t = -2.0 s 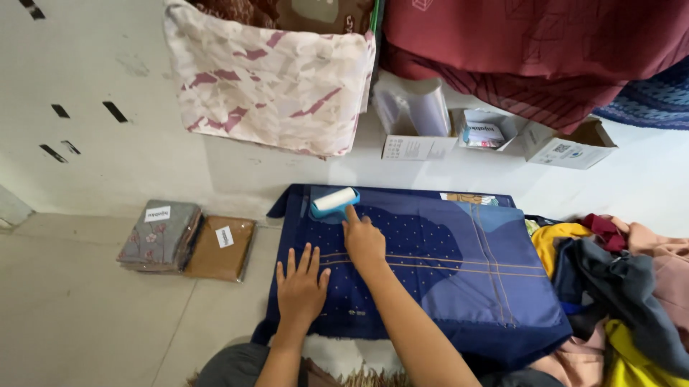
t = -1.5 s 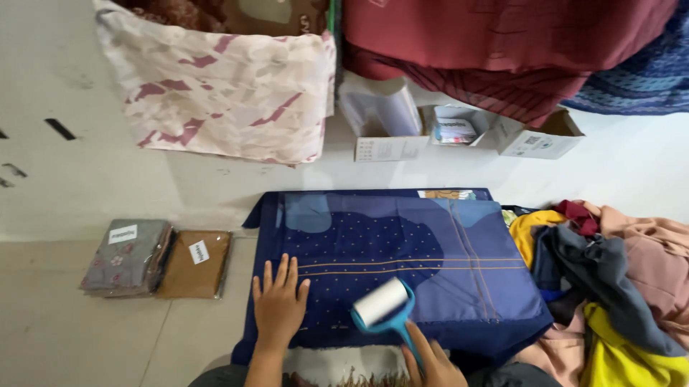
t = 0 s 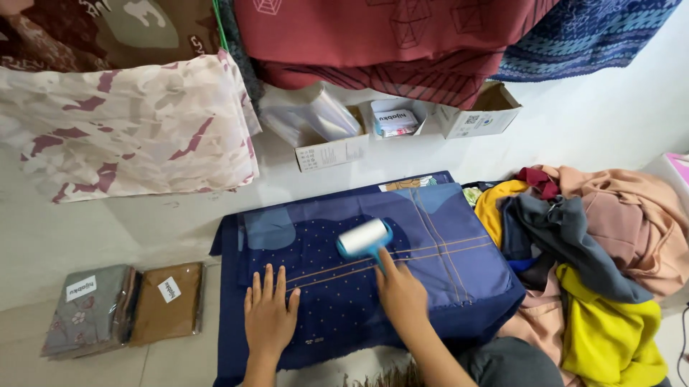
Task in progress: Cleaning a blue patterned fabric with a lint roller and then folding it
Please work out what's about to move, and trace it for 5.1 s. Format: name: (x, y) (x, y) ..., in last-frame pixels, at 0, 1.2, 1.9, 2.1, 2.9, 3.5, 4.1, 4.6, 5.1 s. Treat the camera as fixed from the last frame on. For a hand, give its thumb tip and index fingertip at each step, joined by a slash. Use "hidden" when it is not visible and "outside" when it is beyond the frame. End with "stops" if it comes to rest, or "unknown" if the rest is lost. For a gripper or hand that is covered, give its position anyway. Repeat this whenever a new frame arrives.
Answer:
blue-handled lint roller: (367, 244) (390, 211) (459, 292) (433, 233) (488, 291) (439, 189) (522, 289) (500, 104) (497, 103)
left hand: (297, 291)/(282, 267) (295, 294)/(280, 269) (293, 295)/(278, 269) (292, 296)/(277, 270) (290, 296)/(276, 270) (286, 294)/(272, 269) (284, 294)/(270, 270) (277, 299)/(262, 275) (292, 325)/(292, 318)
right hand: (376, 271)/(381, 249) (396, 234)/(402, 217) (470, 328)/(478, 299) (439, 258)/(447, 240) (502, 325)/(509, 297) (448, 209)/(453, 193) (542, 318)/(545, 291) (522, 126)/(523, 108) (524, 122)/(524, 109)

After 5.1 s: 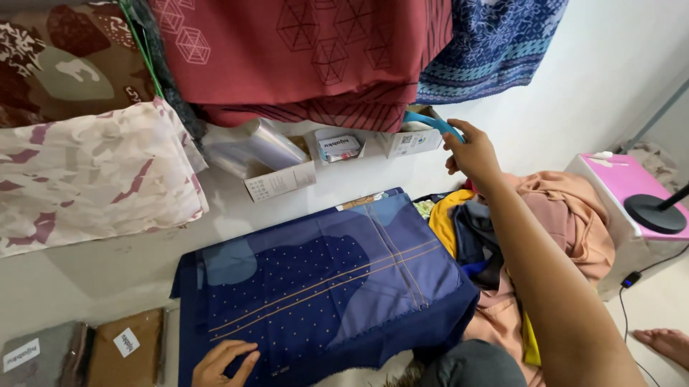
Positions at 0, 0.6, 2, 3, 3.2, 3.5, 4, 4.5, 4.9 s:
blue patterned fabric: (321, 284) (321, 284) (329, 295) (337, 333) (330, 311) (318, 287) (317, 275) (317, 278) (317, 281)
left hand: (257, 351)/(257, 344) outside/(227, 369) (203, 306)/(197, 303) outside/(169, 380) (176, 316)/(176, 318) (191, 261)/(190, 266) (199, 262)/(194, 262) (200, 261)/(195, 261) (203, 259)/(199, 264)
right hand: (446, 133)/(446, 122) (454, 274)/(446, 261) (426, 240)/(426, 236) (490, 283)/(494, 287) (443, 231)/(442, 232) (400, 205)/(402, 199) (396, 197)/(400, 197) (396, 203)/(395, 198) (395, 203)/(401, 201)

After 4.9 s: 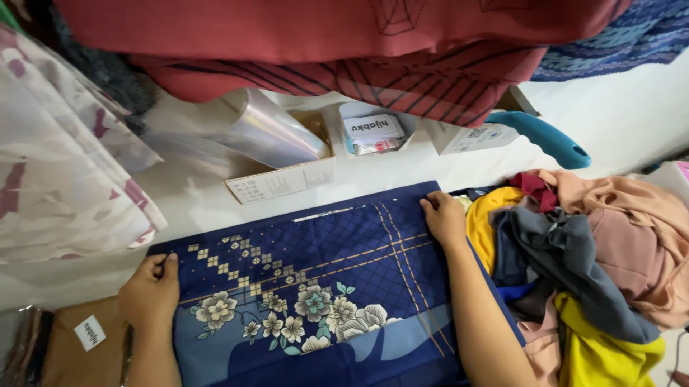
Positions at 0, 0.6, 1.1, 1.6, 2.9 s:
blue patterned fabric: (317, 300) (332, 295) (334, 295) (335, 299) outside
right hand: (422, 200)/(428, 197) (431, 197)/(436, 191) (430, 199)/(430, 189) (436, 200)/(436, 191) outside

